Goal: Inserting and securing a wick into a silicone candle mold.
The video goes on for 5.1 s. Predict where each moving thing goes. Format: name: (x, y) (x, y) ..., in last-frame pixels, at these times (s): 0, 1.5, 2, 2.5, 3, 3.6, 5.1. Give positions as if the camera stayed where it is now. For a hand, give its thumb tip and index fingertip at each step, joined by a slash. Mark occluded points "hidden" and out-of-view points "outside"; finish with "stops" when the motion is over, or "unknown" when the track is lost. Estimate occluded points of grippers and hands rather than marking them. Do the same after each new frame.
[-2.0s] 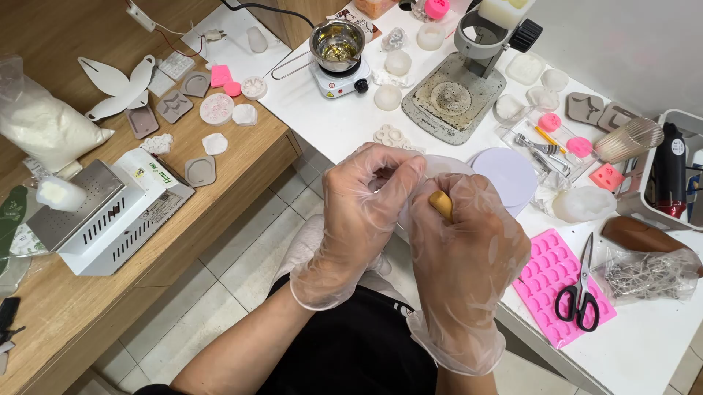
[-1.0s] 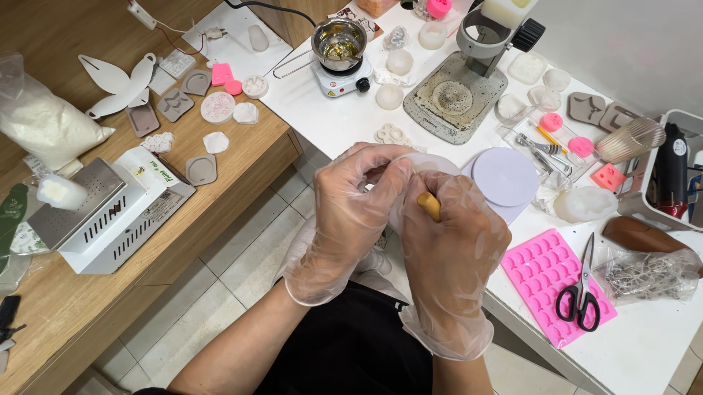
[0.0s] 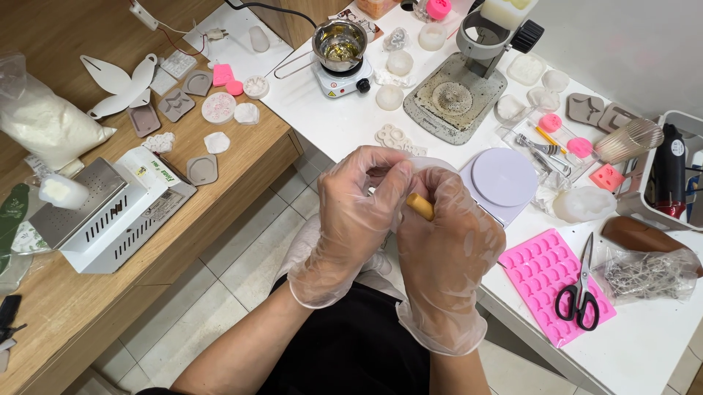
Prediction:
round translucent silicone mold: (417, 178) (421, 160) (426, 162) (421, 166) (424, 187) (419, 214) (418, 185)
wooden-handled awl: (417, 204) (503, 180) (491, 180) (471, 181) (500, 163) (503, 183) (464, 194)
white wick with metal tab: (372, 191) hidden (450, 237) (428, 228) (398, 201) (382, 230) (424, 224)
left hand: (406, 171)/(403, 165) (402, 120)/(413, 126) (418, 182)/(440, 135) (420, 176)/(433, 132) (416, 198)/(441, 152) (397, 223)/(443, 188) (418, 186)/(441, 137)
right hand: (412, 181)/(420, 180) (462, 155)/(465, 152) (445, 166)/(445, 174) (430, 166)/(433, 177) (456, 158)/(452, 163) (463, 181)/(456, 181) (433, 182)/(436, 178)

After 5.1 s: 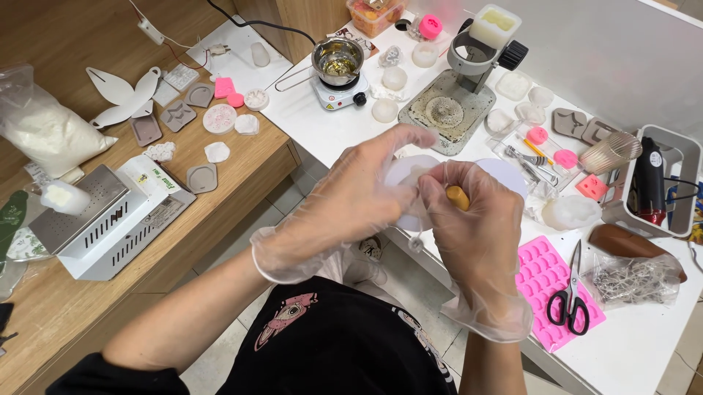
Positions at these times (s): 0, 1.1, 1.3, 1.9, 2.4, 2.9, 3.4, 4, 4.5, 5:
round translucent silicone mold: (413, 189) (423, 209) (423, 210) (417, 210) (419, 201) stops
wooden-handled awl: (456, 197) (502, 185) (507, 190) (503, 201) (548, 239) (474, 267) (467, 264) stops
white wick with metal tab: (418, 226) (387, 228) (391, 232) (406, 237) (414, 235) (423, 238) (420, 234) (420, 232) (428, 230) (439, 225)
left hand: (413, 189)/(434, 145) (412, 207)/(452, 170) (417, 213)/(452, 171) (422, 204)/(420, 190) (416, 192)/(417, 177) (424, 192)/(423, 182) (422, 191)/(420, 183) (419, 192)/(420, 183) (416, 192)/(419, 182) (409, 191)/(420, 181)
right hand: (427, 187)/(430, 183) (460, 177)/(457, 182) (462, 182)/(462, 185) (460, 191)/(459, 184) (597, 234)/(563, 229) (450, 240)/(472, 251) (448, 235)/(464, 246) (453, 230)/(466, 248) (447, 231)/(460, 244) (448, 227)/(459, 239)

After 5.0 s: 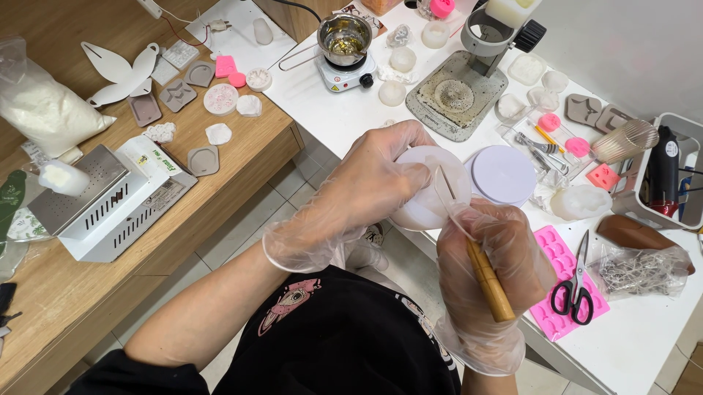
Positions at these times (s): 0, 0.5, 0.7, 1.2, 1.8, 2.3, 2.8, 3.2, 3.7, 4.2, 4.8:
wooden-handled awl: (475, 249) (474, 251) (472, 255) (479, 259) (475, 259) (474, 257) (476, 260) (475, 258) (474, 256) (484, 243) (501, 231)
white wick with metal tab: (448, 213) (443, 222) (427, 227) (429, 224) (430, 229) (435, 233) (433, 236) (435, 236) (437, 236) (433, 231) (433, 237)
left hand: (418, 177)/(429, 167) (429, 182)/(434, 162) (424, 180)/(431, 162) (431, 186)/(431, 162) (430, 184)/(430, 167) (428, 184)/(429, 166) (427, 184)/(428, 170) (427, 189)/(430, 169) (430, 190)/(430, 165) (428, 184)/(436, 170) (438, 229)/(431, 161)
right hand: (458, 215)/(470, 228) (449, 221)/(466, 233) (453, 226)/(467, 234) (458, 220)/(478, 242) (453, 226)/(465, 237) (451, 224)/(463, 236) (456, 223)/(469, 239) (453, 223)/(463, 237) (453, 217)/(468, 236) (458, 214)/(476, 222) (474, 210)/(472, 197)

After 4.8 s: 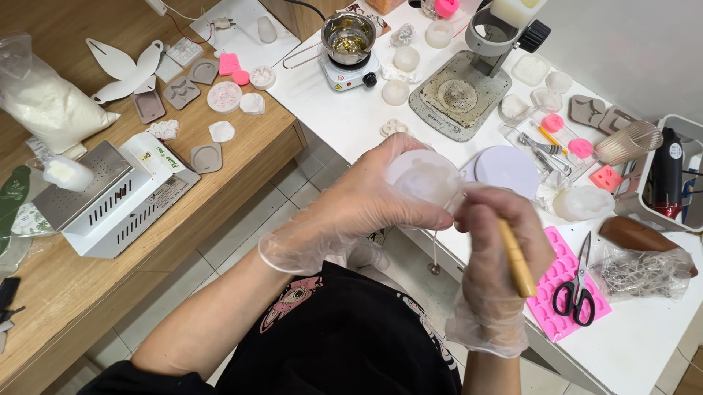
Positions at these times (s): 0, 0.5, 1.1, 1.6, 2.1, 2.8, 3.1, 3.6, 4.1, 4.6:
round translucent silicone mold: (423, 187) (427, 189) (422, 186) (428, 188) (421, 194) (420, 205) (417, 205) (407, 210) (398, 214) (395, 210)
wooden-handled awl: (504, 230) (497, 201) (499, 198) (491, 176) (485, 180) (487, 191) (480, 190) (458, 218) (434, 227) (425, 230)
white wick with metal tab: (436, 236) (438, 238) (446, 234) (456, 233) (448, 228) (445, 241) (437, 233) hidden hidden hidden
left hand: (442, 227)/(435, 160) (445, 225)/(426, 158) (442, 216)/(438, 159) (424, 187)/(442, 155) (420, 200)/(434, 163) (426, 214)/(429, 167) (409, 213)/(424, 166) (406, 223)/(423, 153) (402, 236)/(417, 169) (395, 227)/(412, 175)
right hand: (477, 210)/(475, 196) (464, 187)/(468, 178) (449, 191)/(452, 178) (424, 200)/(461, 169) (438, 183)/(441, 163) (449, 180)/(439, 183) (444, 181)/(434, 179) (418, 215)/(411, 198) (423, 215)/(423, 208) (415, 207)/(421, 199)

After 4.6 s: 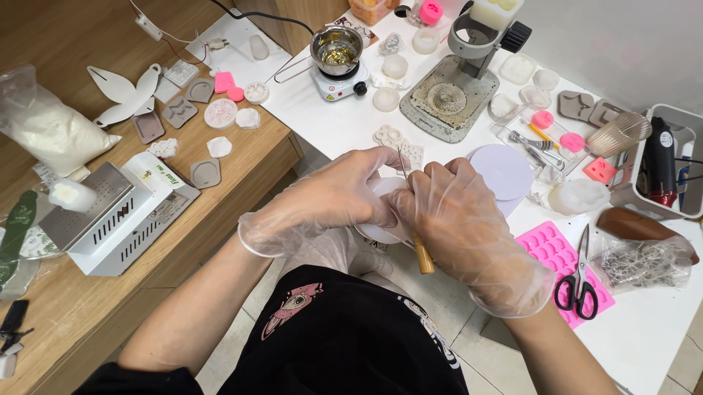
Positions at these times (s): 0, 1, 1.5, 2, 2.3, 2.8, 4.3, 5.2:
round translucent silicone mold: (386, 210) (398, 208) (413, 195) (413, 206) (408, 214) (394, 226) (415, 227) (403, 205)
wooden-handled awl: (415, 228) (444, 215) (481, 187) (496, 197) (490, 202) (472, 216) (501, 211) (527, 199)
white wick with metal tab: hidden (435, 243) (433, 222) (432, 224) (428, 231) (395, 242) (416, 262) (413, 232)
left hand: (385, 226)/(401, 175) (419, 195)/(420, 197) (406, 185)/(418, 156) (417, 207)/(453, 148) (403, 210)/(435, 174) (384, 213)/(416, 162) (423, 209)/(430, 192) (400, 186)/(410, 182)
right hand: (405, 206)/(410, 198) (421, 216)/(420, 200) (440, 177)/(436, 179) (457, 175)/(441, 183) (448, 187)/(434, 192) (434, 208)/(422, 222) (456, 193)/(449, 218) (497, 193)/(488, 138)

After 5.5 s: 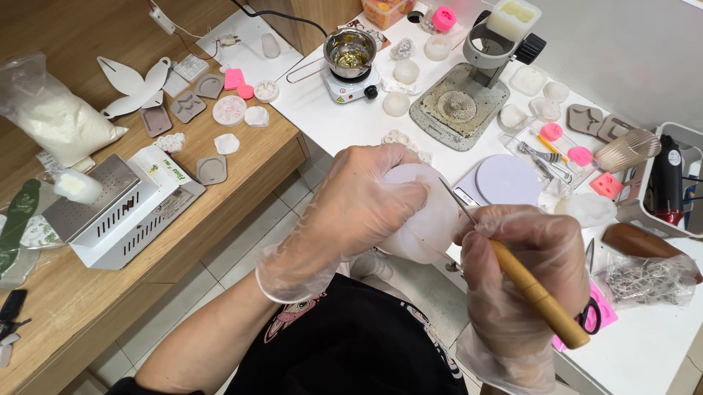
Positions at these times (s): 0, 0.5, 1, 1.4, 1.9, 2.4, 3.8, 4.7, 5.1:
wooden-handled awl: (507, 261) (493, 274) (488, 270) (485, 270) (462, 268) (465, 271) (467, 274) (461, 272) (458, 271)
white wick with metal tab: (428, 244) (426, 240) (427, 239) (426, 240) (416, 229) stops
right hand: (472, 232)/(502, 236) (457, 241)/(481, 257) (451, 242)/(475, 252) (450, 241)/(471, 252) (432, 240)/(446, 249) (434, 241)/(454, 255) (436, 243)/(454, 258) (433, 243)/(450, 258) (432, 242)/(446, 258)

